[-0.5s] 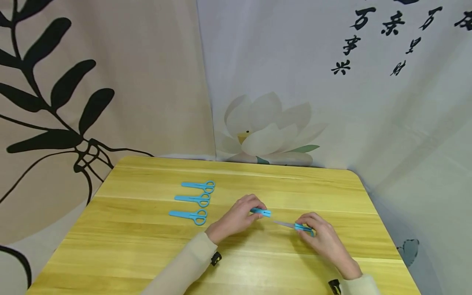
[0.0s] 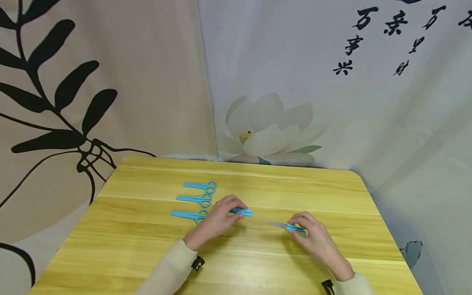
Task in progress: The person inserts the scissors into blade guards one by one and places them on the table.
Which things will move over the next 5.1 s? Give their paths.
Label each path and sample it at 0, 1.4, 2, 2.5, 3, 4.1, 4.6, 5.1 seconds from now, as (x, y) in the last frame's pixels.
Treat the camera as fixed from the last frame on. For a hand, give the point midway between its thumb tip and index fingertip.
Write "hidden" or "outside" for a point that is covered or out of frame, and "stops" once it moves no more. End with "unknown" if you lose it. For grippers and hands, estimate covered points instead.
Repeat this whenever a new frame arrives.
blue-handled scissors: (288, 227) (258, 222) (256, 221) (255, 220) (253, 220) (250, 222) stops
blue plastic blade guard: (240, 211) (222, 218) (223, 218) (224, 218) (227, 218) (229, 220) stops
left hand: (242, 213) (223, 220) (224, 220) (225, 220) (227, 221) (230, 222) stops
right hand: (283, 228) (254, 225) (251, 223) (250, 222) (248, 222) (246, 223) stops

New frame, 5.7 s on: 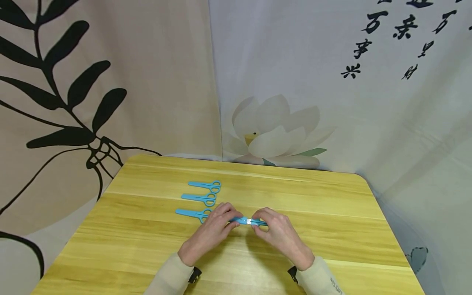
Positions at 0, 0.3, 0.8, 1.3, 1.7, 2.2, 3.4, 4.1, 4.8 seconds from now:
blue-handled scissors: (252, 222) (253, 222) (252, 223) (251, 223) (248, 224) (229, 225) (194, 232) stops
blue plastic blade guard: (236, 220) (236, 219) (238, 221) (239, 221) (235, 222) (216, 221) (181, 229) stops
left hand: (237, 222) (238, 222) (239, 223) (240, 223) (236, 225) (217, 223) (182, 230) stops
right hand: (248, 223) (248, 223) (248, 225) (248, 224) (244, 226) (250, 215) (260, 212) stops

